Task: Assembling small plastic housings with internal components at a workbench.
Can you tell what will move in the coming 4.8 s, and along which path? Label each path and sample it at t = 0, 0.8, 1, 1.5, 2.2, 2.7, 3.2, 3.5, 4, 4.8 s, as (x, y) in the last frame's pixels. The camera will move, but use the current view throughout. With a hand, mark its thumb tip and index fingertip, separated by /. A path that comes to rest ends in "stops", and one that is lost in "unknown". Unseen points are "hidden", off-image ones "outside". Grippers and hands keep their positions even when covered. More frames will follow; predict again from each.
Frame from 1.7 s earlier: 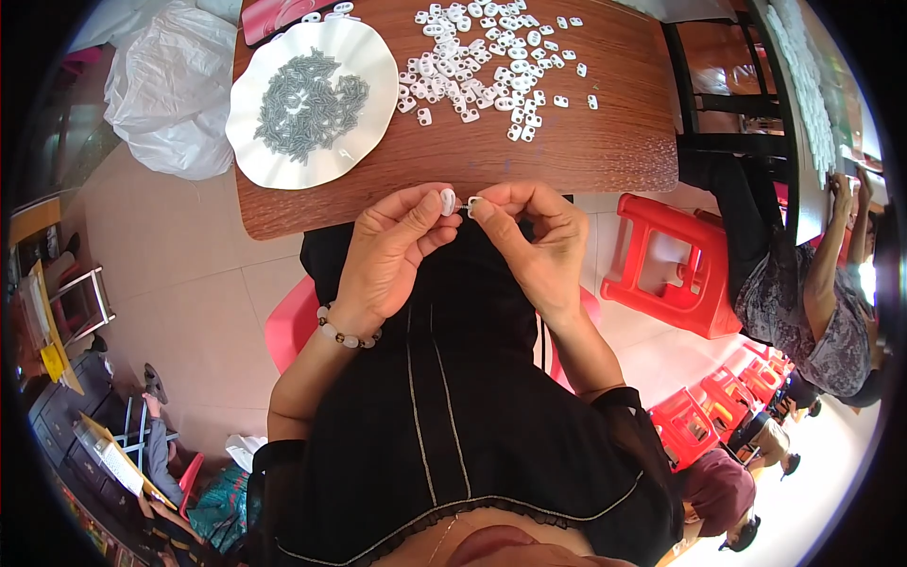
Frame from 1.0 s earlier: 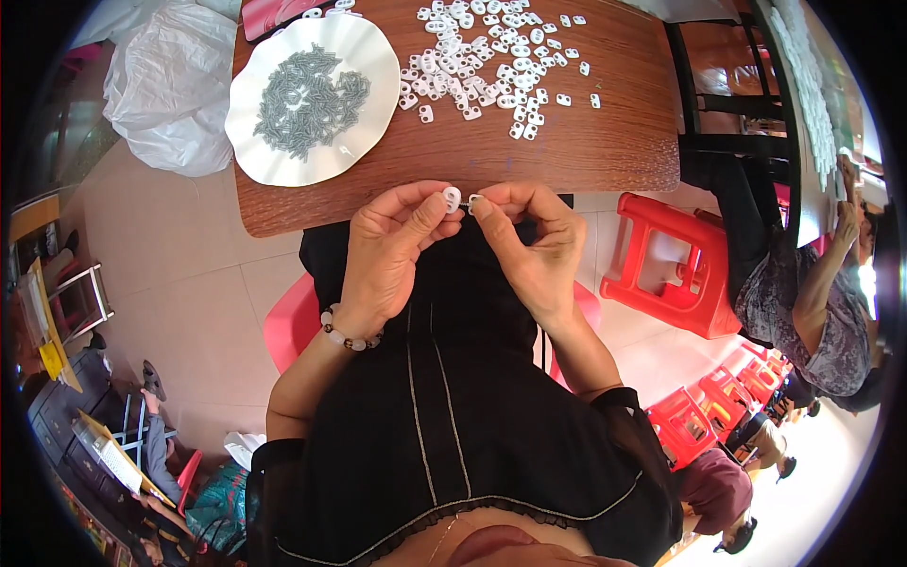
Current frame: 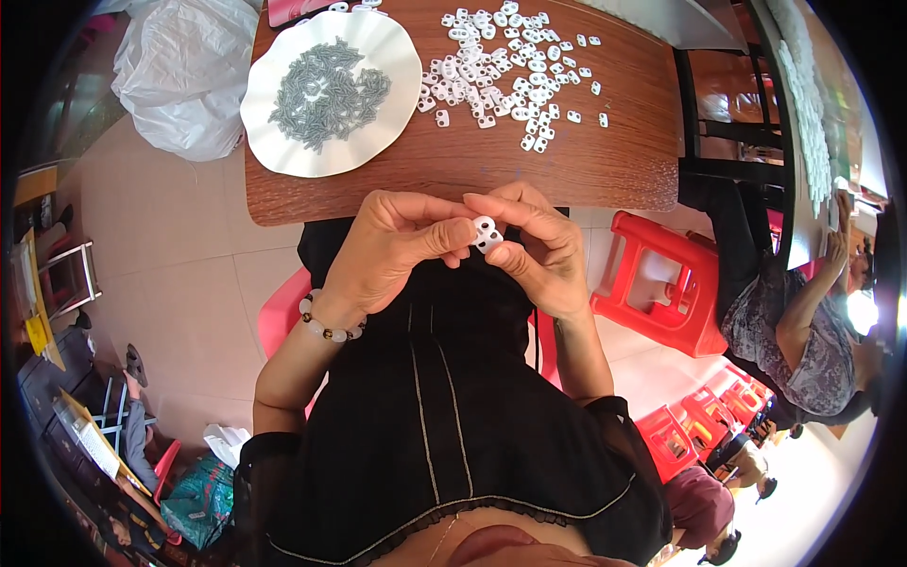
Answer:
white oval plastic housing: (485, 227) (495, 236) (492, 239) (497, 246) (501, 248) (503, 221) (501, 208) (507, 190) (509, 175) (534, 151)
white two-hole plastic insert: (489, 242) (496, 250) (495, 253) (500, 259) (504, 257) hidden hidden hidden hidden hidden
left hand: (467, 225)/(479, 222) (479, 233)/(490, 241) (480, 240)/(492, 244) (483, 249)/(493, 262) (483, 248)/(495, 255) (490, 220)/(497, 233) (486, 208)/(496, 214) (491, 192)/(502, 197) (486, 177)/(501, 188) (478, 167)/(492, 186)
right hand: (480, 258)/(473, 202) (485, 266)/(478, 216) (483, 269)/(477, 218) (488, 271)/(468, 226) (488, 262)/(474, 228) (505, 230)/(481, 199) (505, 220)/(479, 183) (514, 198)/(490, 168) (516, 183)/(494, 158) (545, 158)/(526, 133)

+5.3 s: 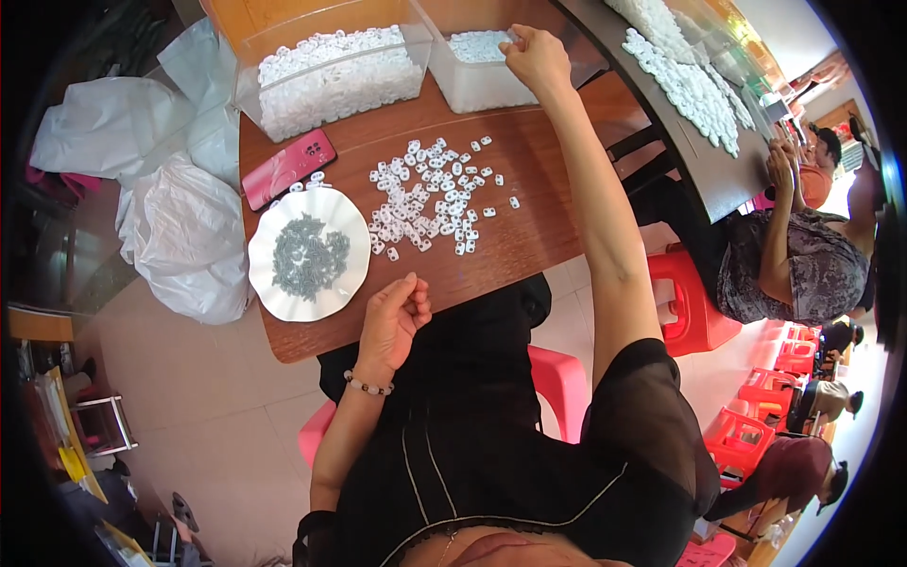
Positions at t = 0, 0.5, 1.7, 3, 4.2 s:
white oval plastic housing: hidden hidden (441, 252) (435, 318) (398, 314)
left hand: (409, 276)/(421, 289) (411, 280)/(421, 293) (424, 282)/(445, 285) (427, 317)/(438, 316) (393, 313)/(402, 311)
right hand: (505, 45)/(515, 30) (475, 174)/(472, 168) (447, 254)/(444, 246) (442, 316)/(437, 308) (395, 244)/(393, 241)

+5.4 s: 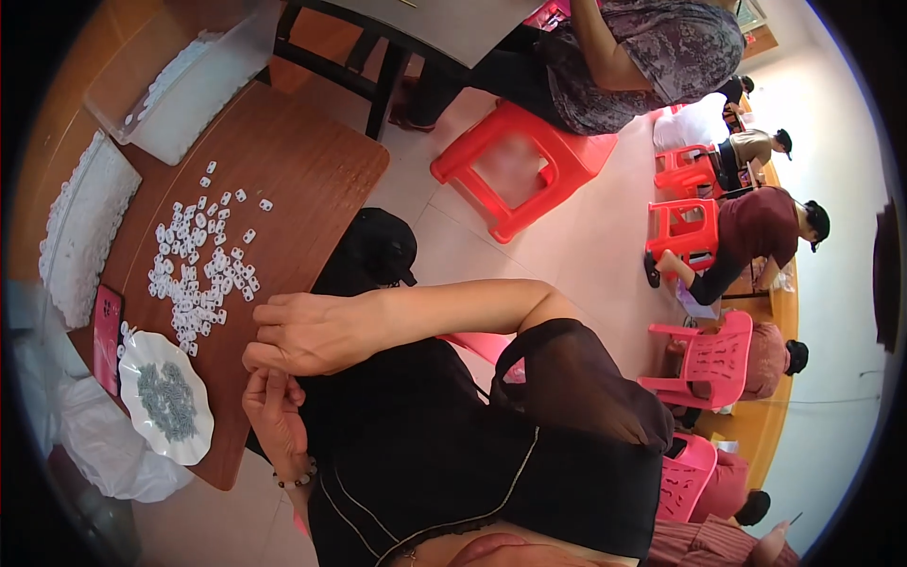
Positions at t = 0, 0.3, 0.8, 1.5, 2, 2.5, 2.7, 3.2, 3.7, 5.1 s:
white two-hole plastic insert: hidden hidden hidden hidden hidden (238, 267) (257, 325) (270, 351) (273, 354) (275, 357)
left hand: (272, 366)/(280, 373) (265, 375)/(272, 379) (274, 384)/(279, 376) (276, 391)/(282, 383) (272, 390)/(278, 380) (261, 381)/(269, 373) (258, 374)/(266, 365) (265, 372)/(270, 362) stops
right hand: (285, 369)/(267, 359) (281, 379)/(264, 370) (254, 230)/(249, 225) (246, 243)/(234, 243) (241, 246)/(232, 245) (245, 269)/(243, 260) (261, 318)/(253, 312) (279, 348)/(267, 340) (282, 349)/(272, 341) (283, 355)/(275, 348)

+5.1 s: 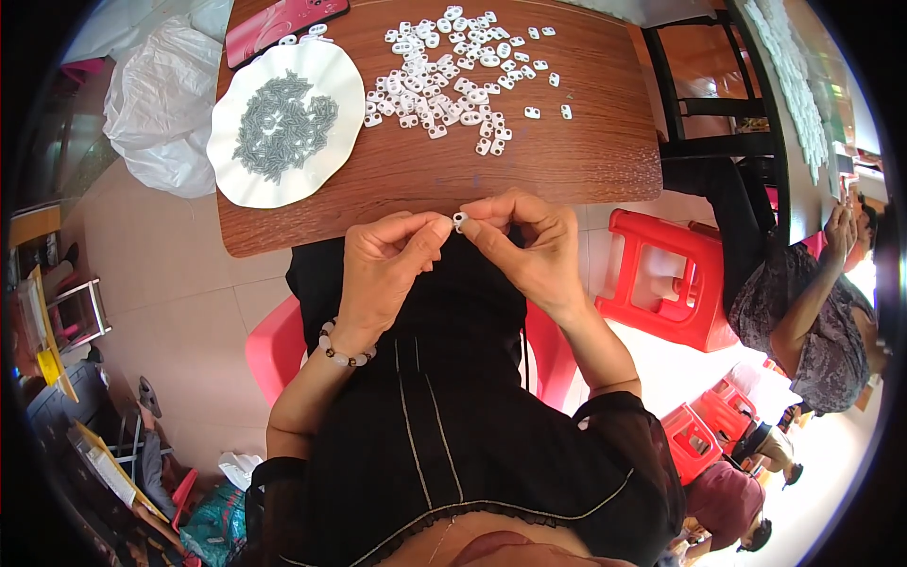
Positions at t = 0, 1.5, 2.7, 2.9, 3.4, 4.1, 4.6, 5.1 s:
white oval plastic housing: hidden hidden (433, 223) (434, 224) (435, 224) (444, 238) (455, 254) (462, 253)
white two-hole plastic insert: (461, 221) (460, 227) (464, 223) (463, 224) (458, 223) (458, 240) (464, 266) (465, 264)
right hand: (471, 229)/(471, 215) (473, 235)/(473, 220) (473, 232)/(472, 219) (472, 233)/(474, 219) (468, 233)/(472, 217) (464, 251)/(460, 231) (463, 284)/(446, 234) (464, 283)/(451, 243)

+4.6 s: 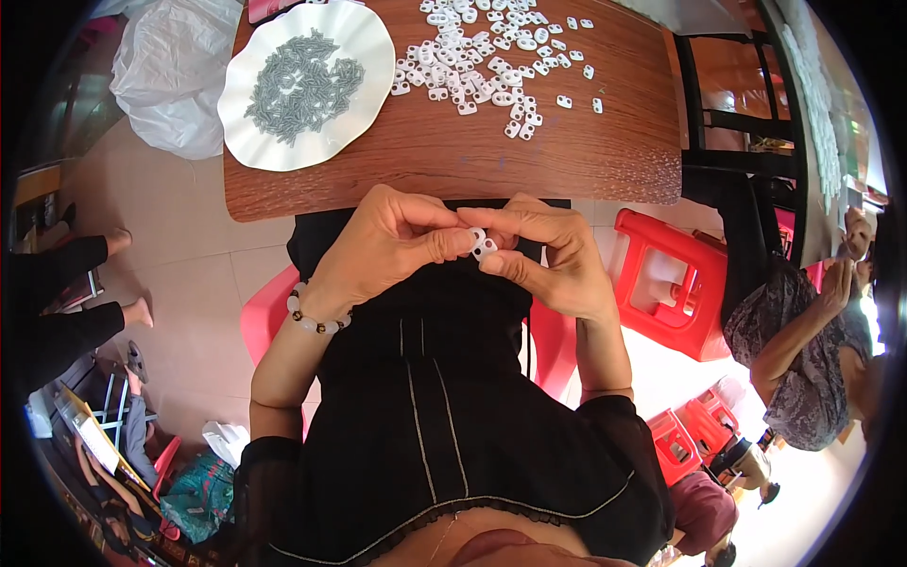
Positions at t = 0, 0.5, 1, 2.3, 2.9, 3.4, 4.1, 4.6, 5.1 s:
white oval plastic housing: (476, 237) (484, 237) (481, 229) (482, 230) (475, 197) (461, 174) stops
white two-hole plastic insert: (485, 249) (486, 248) (489, 242) (485, 245) (497, 225) (492, 190) (497, 160) (497, 151) (493, 149)
left hand: (472, 239)/(475, 235) (473, 239)/(478, 232) (472, 234)/(481, 227) (474, 231)/(482, 226) (466, 205)/(471, 189) (455, 177)/(464, 170) (446, 167)/(459, 166) stops
right hand: (482, 269)/(469, 215) (483, 268)/(474, 225) (484, 260)/(482, 211) (487, 258)/(479, 212) (495, 240)/(493, 197) (491, 200)/(493, 181) (501, 169)/(502, 153) (507, 166)/(510, 146) (485, 189)/(489, 179)

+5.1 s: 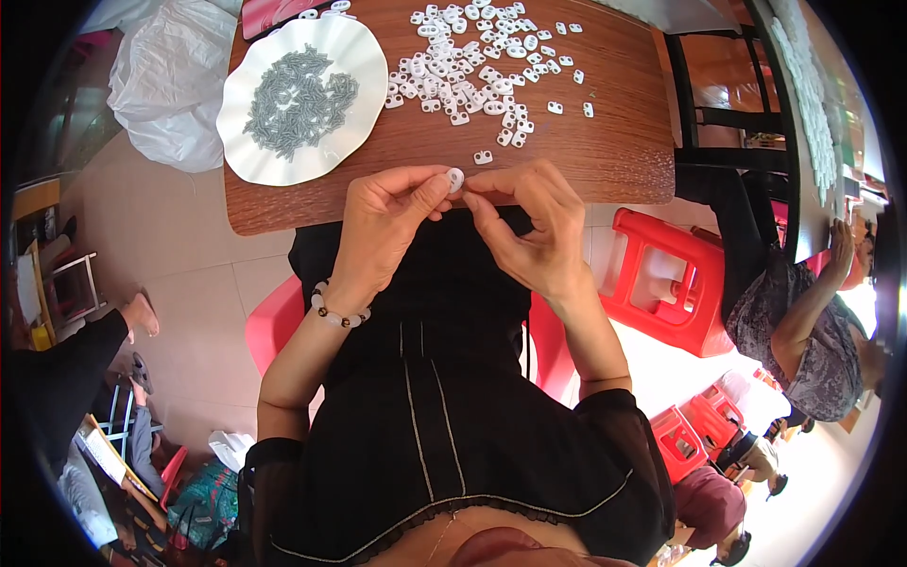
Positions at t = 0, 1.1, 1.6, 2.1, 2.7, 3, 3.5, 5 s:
white oval plastic housing: (453, 179) (447, 187) (492, 209) (479, 222) (480, 224) (474, 218) (474, 217) (458, 209)
wooden toothpick: hidden (804, 181) (735, 186) (518, 218) (509, 221) (506, 236) (499, 217) hidden
left hand: (447, 180)/(458, 176) (445, 184)/(454, 178) (479, 210)/(490, 205) (468, 221)/(484, 215) (468, 222)/(485, 215) (465, 218)/(479, 213) (459, 216)/(479, 209) (448, 206)/(467, 208)
right hand: (480, 198)/(483, 188) (811, 189)/(811, 187) (767, 218)/(753, 210) (538, 218)/(547, 204) (522, 216)/(526, 205) (531, 214)/(528, 207) (507, 214)/(511, 205) (830, 207)/(831, 199)

